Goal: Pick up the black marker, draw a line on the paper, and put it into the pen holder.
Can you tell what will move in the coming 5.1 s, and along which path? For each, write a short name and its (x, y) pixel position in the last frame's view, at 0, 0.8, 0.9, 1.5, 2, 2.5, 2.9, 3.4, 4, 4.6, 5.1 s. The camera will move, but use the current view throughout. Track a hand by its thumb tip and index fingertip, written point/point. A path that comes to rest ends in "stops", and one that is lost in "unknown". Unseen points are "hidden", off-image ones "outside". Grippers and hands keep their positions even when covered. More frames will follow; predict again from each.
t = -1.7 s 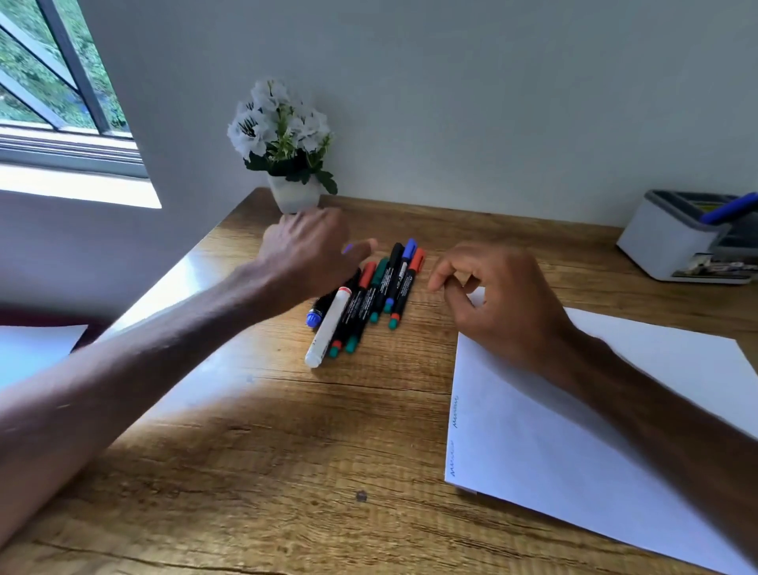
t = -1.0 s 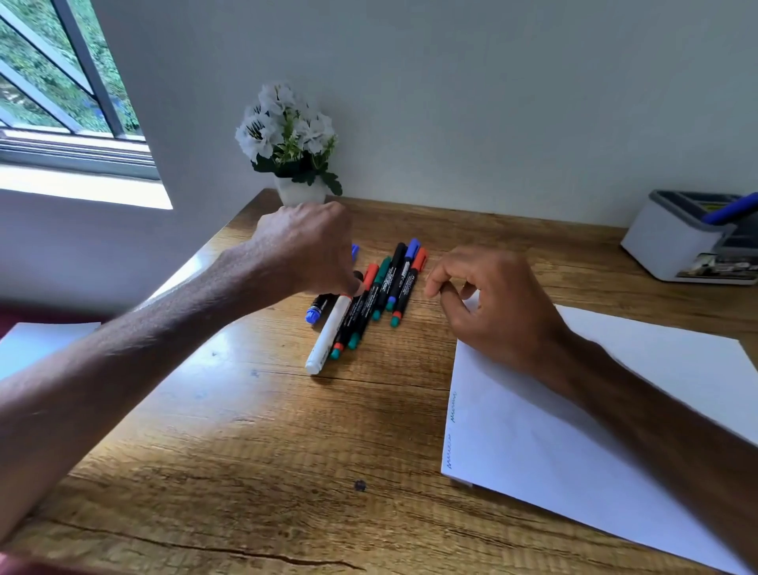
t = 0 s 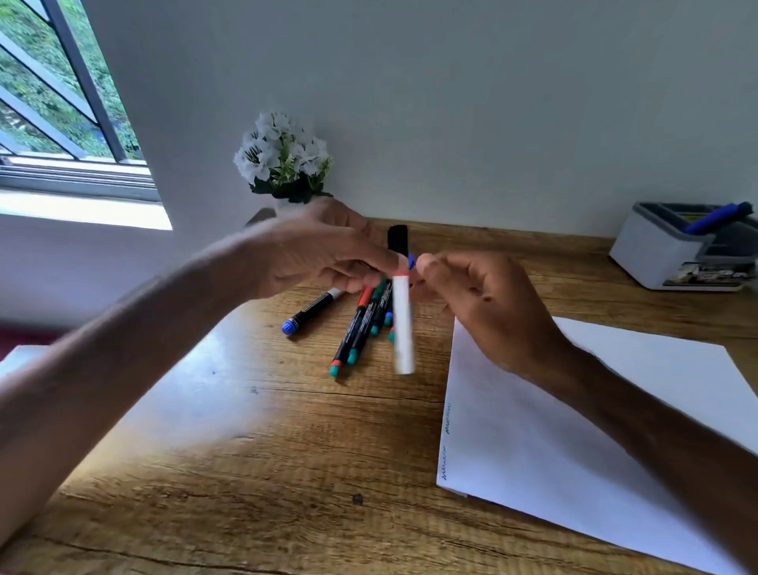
white marker with black cap: (402, 301) (471, 295) (469, 302) (470, 308) (468, 319) (476, 311) (497, 280) (510, 235) (585, 403) (580, 397) (584, 407)
left hand: (397, 273)/(384, 275) (441, 298)/(439, 286) (437, 308)/(439, 293) (449, 316)/(438, 306) (439, 316)/(427, 312) (432, 312)/(427, 306) (445, 285)/(422, 291) (484, 409)/(474, 336) (495, 501)/(482, 350) (453, 401)/(465, 351) (480, 415)/(475, 351)
right hand: (421, 265)/(409, 283) (445, 298)/(431, 301) (442, 307)/(433, 314) (437, 317)/(423, 306) (432, 323)/(420, 312) (435, 314)/(418, 289) (490, 264)/(477, 265) (487, 254)/(474, 218) (515, 405)/(492, 398) (494, 436)/(501, 431) (486, 449)/(496, 444)

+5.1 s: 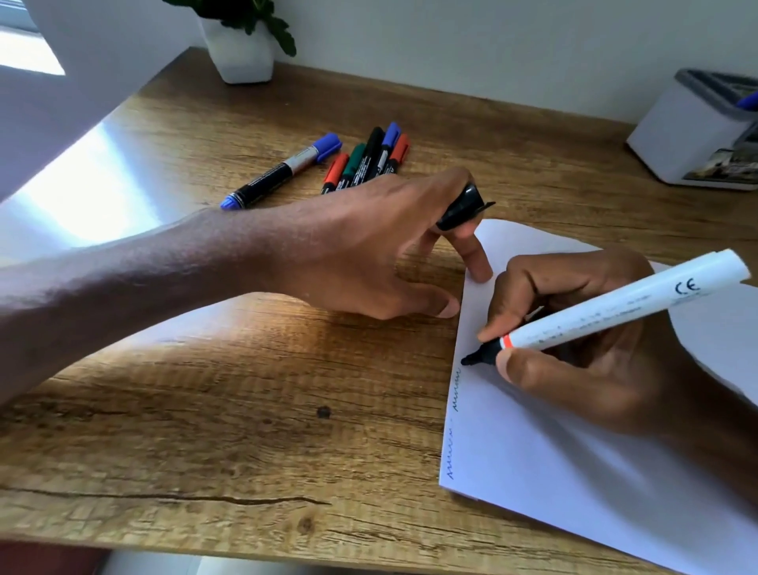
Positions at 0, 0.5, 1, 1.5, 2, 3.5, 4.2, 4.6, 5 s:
white marker with black cap: (606, 309) (596, 309) (597, 305) (595, 299) (598, 294) (622, 255) (630, 228) (632, 237) (614, 239)
left hand: (478, 317)/(481, 239) (473, 313)/(476, 244) (474, 307)/(476, 240) (473, 310)/(478, 244) (473, 306)/(484, 246) (471, 306)/(478, 246) (452, 197)/(440, 219) (466, 212)/(479, 220) (479, 221)/(492, 212)
right hand: (483, 356)/(494, 351) (479, 361)/(487, 356) (481, 357)/(490, 355) (484, 347)/(493, 345) (482, 337)/(489, 336) (511, 278)/(509, 281) (585, 217)/(548, 199) (586, 224)/(541, 208) (556, 222)/(544, 208)

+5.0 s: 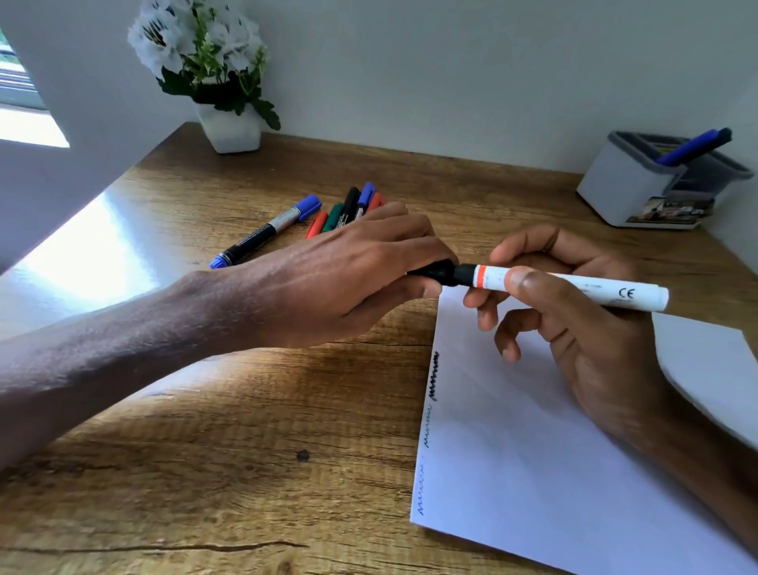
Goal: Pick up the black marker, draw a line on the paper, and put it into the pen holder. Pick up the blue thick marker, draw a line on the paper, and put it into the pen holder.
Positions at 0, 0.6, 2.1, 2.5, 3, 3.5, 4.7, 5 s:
white marker with black cap: (552, 285) (532, 284) (498, 243) (683, 117) (746, 94) (684, 138) (666, 147) (666, 147)
white sheet of paper: (580, 430) (580, 430) (580, 430) (623, 413) (559, 418) stops
left hand: (439, 273)/(452, 262) (447, 305)/(419, 326) (472, 222)/(478, 223) (526, 313)/(533, 291) (528, 295)/(541, 277) (528, 295)/(543, 278) (468, 299)/(514, 292) (413, 327)/(477, 305)
right hand: (501, 272)/(493, 260) (485, 277)/(487, 287) (502, 262)/(491, 243) (669, 127)/(698, 87) (757, 83)/outside (682, 141)/(697, 132) (493, 210)/(485, 209) (446, 233)/(432, 235)

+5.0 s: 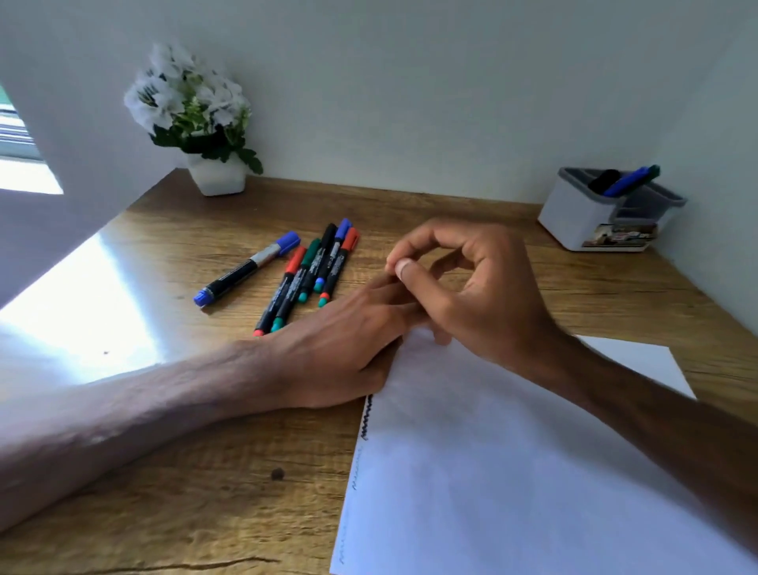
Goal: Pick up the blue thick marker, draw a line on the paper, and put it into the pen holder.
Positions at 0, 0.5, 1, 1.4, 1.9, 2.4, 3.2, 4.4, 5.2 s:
thick blue marker: (248, 269) (256, 262) (263, 254) (282, 194) (400, 240) (411, 265) (406, 274) (462, 333) (454, 343)
left hand: (384, 349)/(442, 327) (334, 250)/(364, 258) (278, 249)/(265, 234) (301, 196)/(295, 190) (375, 240)/(380, 211) (375, 265)/(376, 250) (350, 282)/(350, 257) (379, 250)/(382, 266) (385, 280)/(386, 303)
right hand: (408, 262)/(394, 264) (386, 252)/(378, 252) (376, 267)/(364, 267) (379, 256)/(365, 253) (380, 238)/(375, 248) (383, 269)/(370, 254) (368, 272)/(364, 244) (404, 335)/(394, 335) (391, 378)/(400, 378)

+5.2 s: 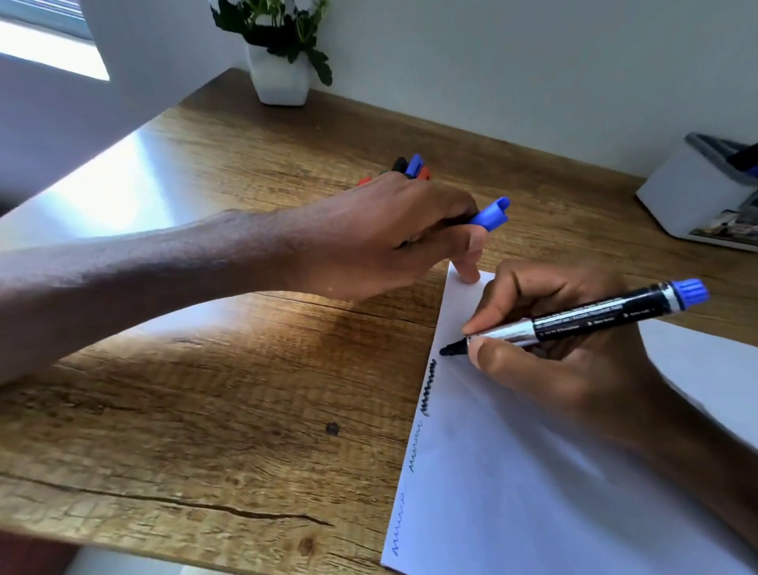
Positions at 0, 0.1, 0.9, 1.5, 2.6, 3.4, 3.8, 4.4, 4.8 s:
thick blue marker: (574, 321) (578, 321) (571, 314) (566, 309) (563, 297) (617, 269) (661, 245) (600, 246) (599, 241)
left hand: (481, 230)/(470, 258) (482, 230)/(471, 258) (482, 234)/(465, 255) (485, 236)/(464, 259) (485, 234)/(465, 252) (484, 234)/(470, 244) (480, 218)/(482, 209) (486, 241)/(490, 215) (495, 239)/(483, 226)

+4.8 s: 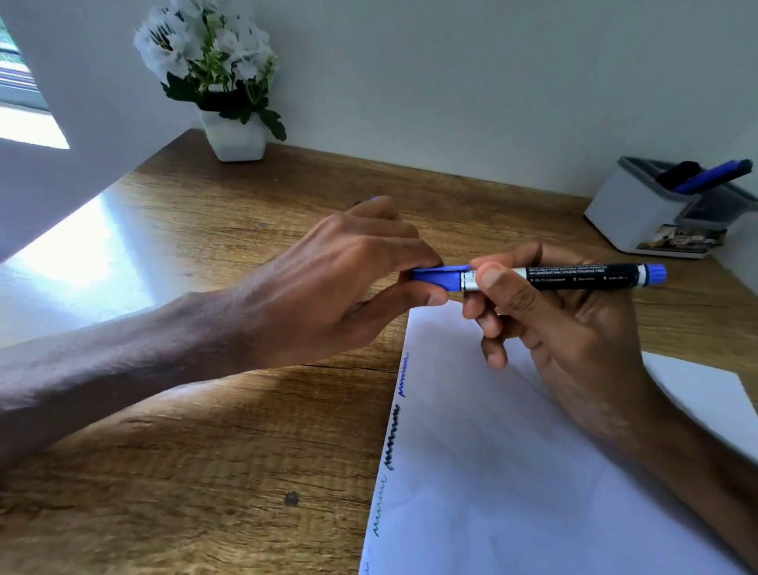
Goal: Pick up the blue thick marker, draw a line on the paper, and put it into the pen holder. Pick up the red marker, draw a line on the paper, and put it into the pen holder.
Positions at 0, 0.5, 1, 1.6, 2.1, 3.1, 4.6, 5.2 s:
thick blue marker: (537, 277) (554, 261) (520, 250) (566, 199) (671, 201) (724, 152) (706, 154) (706, 154)
white sheet of paper: (559, 468) (559, 468) (559, 468) (559, 468) (559, 468) (559, 468) (552, 441) (560, 453)
left hand: (442, 282)/(432, 268) (461, 267)/(446, 257) (461, 260)/(467, 232) (574, 172)/(563, 171) (579, 350)/(590, 326) (574, 341)/(594, 321) (579, 335)/(585, 315) (434, 222)/(442, 221)
right hand: (487, 275)/(476, 281) (510, 251)/(503, 272) (489, 245)/(477, 248) (553, 224)/(560, 190) (651, 212)/outside outside/(756, 120) (614, 184)/(585, 181) (526, 188)/(494, 198)

